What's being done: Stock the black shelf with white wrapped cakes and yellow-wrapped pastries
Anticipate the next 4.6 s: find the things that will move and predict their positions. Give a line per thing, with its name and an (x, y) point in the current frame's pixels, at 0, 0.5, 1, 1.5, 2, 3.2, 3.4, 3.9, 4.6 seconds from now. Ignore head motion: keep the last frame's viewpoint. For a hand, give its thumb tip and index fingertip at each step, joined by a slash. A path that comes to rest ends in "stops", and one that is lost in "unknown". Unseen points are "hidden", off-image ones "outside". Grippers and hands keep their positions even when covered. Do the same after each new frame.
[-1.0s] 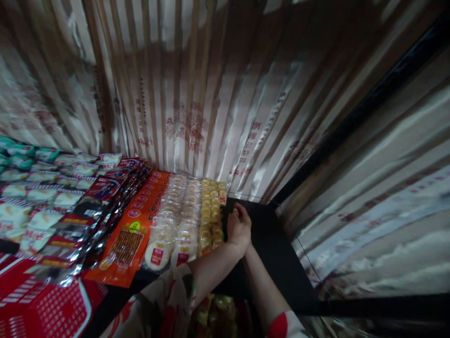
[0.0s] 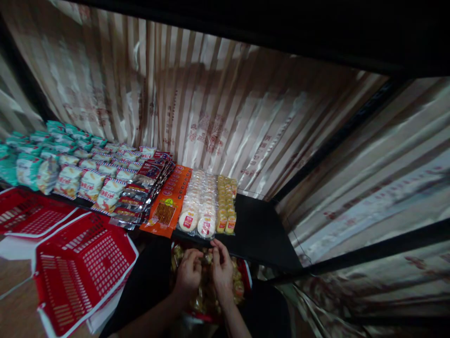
left hand: (196, 264)/(204, 258) (193, 266)/(201, 260) (194, 267)/(202, 262) (195, 241)/(202, 238) (192, 183)/(196, 181) (198, 171)/(198, 170) stops
right hand: (216, 247)/(215, 242) (212, 253)/(210, 248) (213, 257)/(210, 252) (213, 253)/(210, 248) (220, 199)/(217, 197) (205, 169)/(203, 169) stops

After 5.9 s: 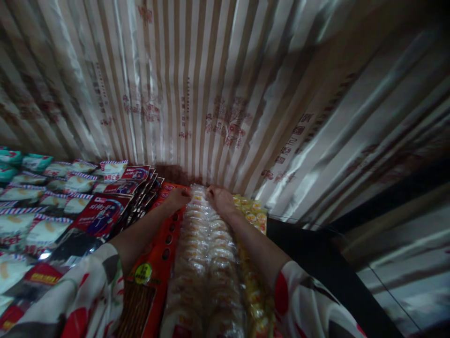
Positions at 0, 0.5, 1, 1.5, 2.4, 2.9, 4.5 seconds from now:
right hand: (209, 193)/(207, 194) (209, 199)/(207, 200) (209, 198)/(207, 198) (209, 205)/(208, 206) (207, 209)/(208, 210) (208, 211)/(208, 212) (206, 216)/(206, 217)

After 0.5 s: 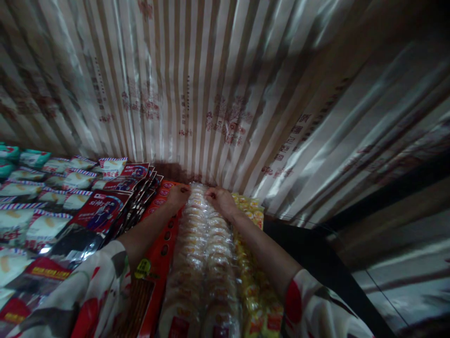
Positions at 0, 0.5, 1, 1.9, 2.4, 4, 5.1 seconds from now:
right hand: (207, 197)/(205, 198) (207, 196)/(205, 196) (207, 203)/(206, 204) (205, 207)/(206, 208) (206, 209)/(206, 209) (204, 214)/(203, 214) (203, 219)/(202, 220)

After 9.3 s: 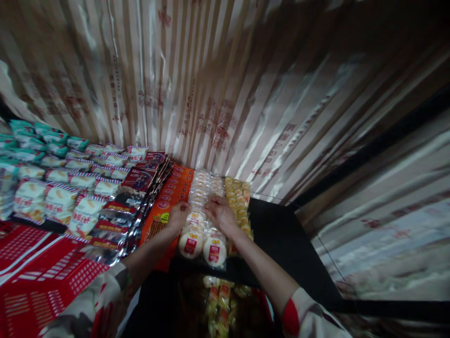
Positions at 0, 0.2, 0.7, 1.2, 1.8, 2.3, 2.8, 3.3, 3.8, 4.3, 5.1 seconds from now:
left hand: (190, 208)/(190, 210) (190, 208)/(190, 210) (187, 210)/(186, 209) (190, 217)/(189, 219) (185, 220)/(183, 220) (188, 221)/(186, 224) (185, 221)/(186, 220) (205, 191)/(209, 190) (217, 175)/(219, 176) (215, 174)/(215, 175) (214, 178)/(215, 179)
right hand: (205, 211)/(206, 210) (207, 212)/(206, 211) (207, 211)/(204, 211) (205, 210)/(203, 210) (205, 219)/(204, 220) (203, 217)/(203, 217) (202, 228)/(202, 228) (225, 191)/(220, 189) (227, 177)/(223, 177) stops

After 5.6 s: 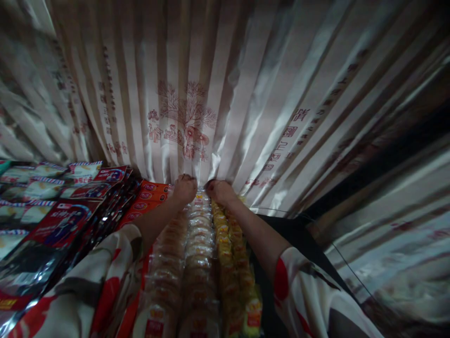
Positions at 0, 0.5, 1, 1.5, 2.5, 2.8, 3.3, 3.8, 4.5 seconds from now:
left hand: (195, 188)/(195, 188) (197, 198)/(194, 200) (195, 192)/(195, 195) (194, 201)/(193, 204) (193, 208)/(192, 211) (192, 206)/(192, 208) (194, 220)/(192, 221) (190, 214)/(191, 217) (195, 225)/(193, 225)
right hand: (211, 191)/(208, 190) (210, 190)/(209, 190) (209, 196)/(207, 197) (208, 195)/(207, 195) (207, 201)/(206, 200) (207, 210)/(207, 208) (208, 208)/(206, 205) (210, 219)/(208, 217) (208, 216)/(206, 214)

